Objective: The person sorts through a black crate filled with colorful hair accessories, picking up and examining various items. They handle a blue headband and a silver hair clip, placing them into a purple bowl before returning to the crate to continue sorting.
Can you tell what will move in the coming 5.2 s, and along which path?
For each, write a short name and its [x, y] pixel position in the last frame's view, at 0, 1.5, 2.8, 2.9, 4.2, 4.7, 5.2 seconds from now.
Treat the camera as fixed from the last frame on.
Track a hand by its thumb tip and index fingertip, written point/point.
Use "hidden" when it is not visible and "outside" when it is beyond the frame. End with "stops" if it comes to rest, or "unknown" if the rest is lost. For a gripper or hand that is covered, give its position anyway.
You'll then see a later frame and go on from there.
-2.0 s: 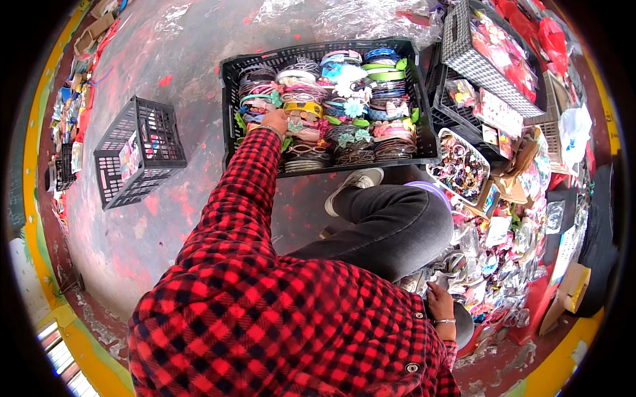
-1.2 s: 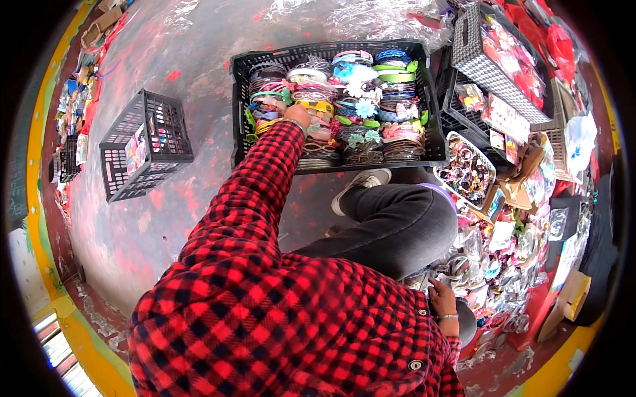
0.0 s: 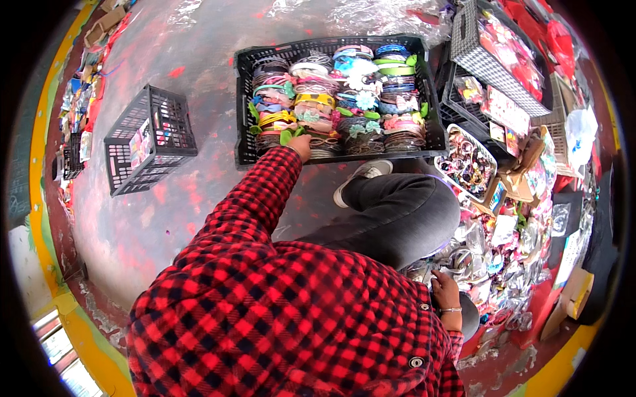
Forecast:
left hand: [307, 145]/[309, 141] [273, 127]/[272, 127] [281, 120]/[282, 116] [280, 120]/[281, 116] [268, 119]/[268, 115] [280, 101]/[283, 96] [276, 100]/[278, 98]

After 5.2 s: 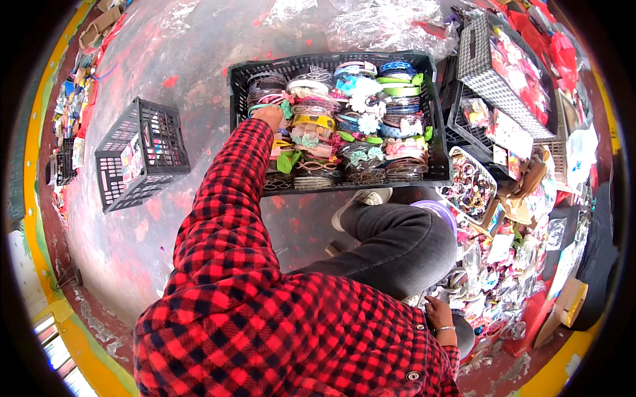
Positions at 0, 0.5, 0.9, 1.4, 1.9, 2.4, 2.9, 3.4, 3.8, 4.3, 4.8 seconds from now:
left hand: [273, 118]/[275, 115] [265, 121]/[267, 118] [282, 107]/[281, 103] [277, 105]/[275, 101] [267, 105]/[262, 103] [270, 102]/[255, 102] [270, 105]/[248, 107] [278, 97]/[269, 91] [282, 102]/[283, 98] [271, 94]/[273, 91] [276, 103]/[274, 97]

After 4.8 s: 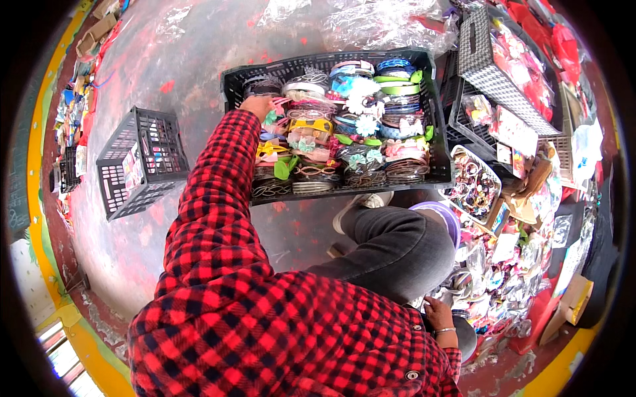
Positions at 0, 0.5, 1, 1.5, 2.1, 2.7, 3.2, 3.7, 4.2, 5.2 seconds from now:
left hand: [272, 107]/[270, 100] [274, 107]/[268, 100] [274, 110]/[270, 106] [268, 105]/[263, 101] [269, 106]/[266, 106] [271, 107]/[275, 98] [267, 109]/[273, 105] [276, 102]/[278, 101] [256, 98]/[256, 93] [284, 112]/[285, 100]

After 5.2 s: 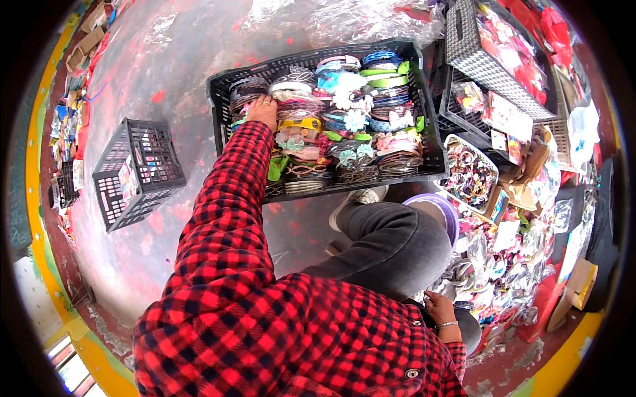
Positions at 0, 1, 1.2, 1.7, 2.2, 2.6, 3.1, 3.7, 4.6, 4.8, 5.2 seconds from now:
left hand: [273, 112]/[273, 100] [269, 114]/[266, 97] [258, 105]/[253, 91] [274, 191]/[265, 172] [280, 161]/[263, 146] [280, 156]/[268, 142] [283, 190]/[278, 187] [320, 155]/[311, 149] [358, 156]/[354, 148] [359, 152]/[351, 148] [357, 118]/[347, 98]
right hand: [427, 301]/[426, 293] [429, 302]/[428, 294] [430, 301]/[429, 293] [434, 308]/[433, 299] [433, 318]/[434, 308] [433, 312]/[434, 303] [433, 313]/[434, 304] [434, 308]/[434, 300] [430, 308]/[430, 299] stops

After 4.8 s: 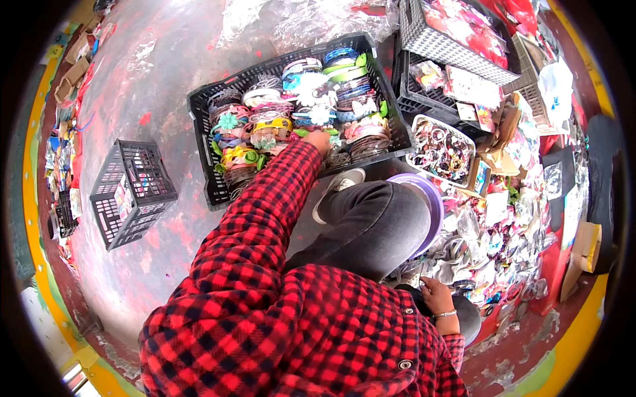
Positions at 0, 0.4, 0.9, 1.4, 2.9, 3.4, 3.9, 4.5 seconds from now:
left hand: [331, 146]/[324, 143] [324, 113]/[312, 96] [307, 105]/[290, 97] [297, 110]/[290, 100] [309, 105]/[314, 92] [307, 106]/[310, 96] [336, 114]/[334, 104] [325, 109]/[325, 103]

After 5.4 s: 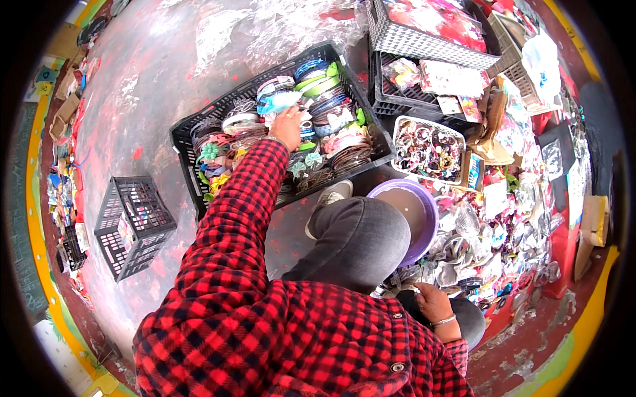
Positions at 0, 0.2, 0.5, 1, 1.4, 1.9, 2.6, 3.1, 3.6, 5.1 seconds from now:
left hand: [300, 125]/[303, 112] [305, 140]/[306, 125] [299, 140]/[303, 128] [282, 149]/[277, 133] [291, 147]/[286, 130] [296, 137]/[293, 129] [307, 133]/[304, 126] [339, 133]/[337, 117] [334, 138]/[333, 121] [326, 127]/[324, 117]
right hand: [418, 295]/[416, 285] [418, 296]/[417, 286] [419, 297]/[418, 287] [419, 297]/[418, 286] [419, 296]/[418, 285] [419, 296]/[417, 285] [419, 296]/[418, 286] [419, 297]/[418, 287] [418, 298]/[417, 287] [426, 316]/[425, 309]

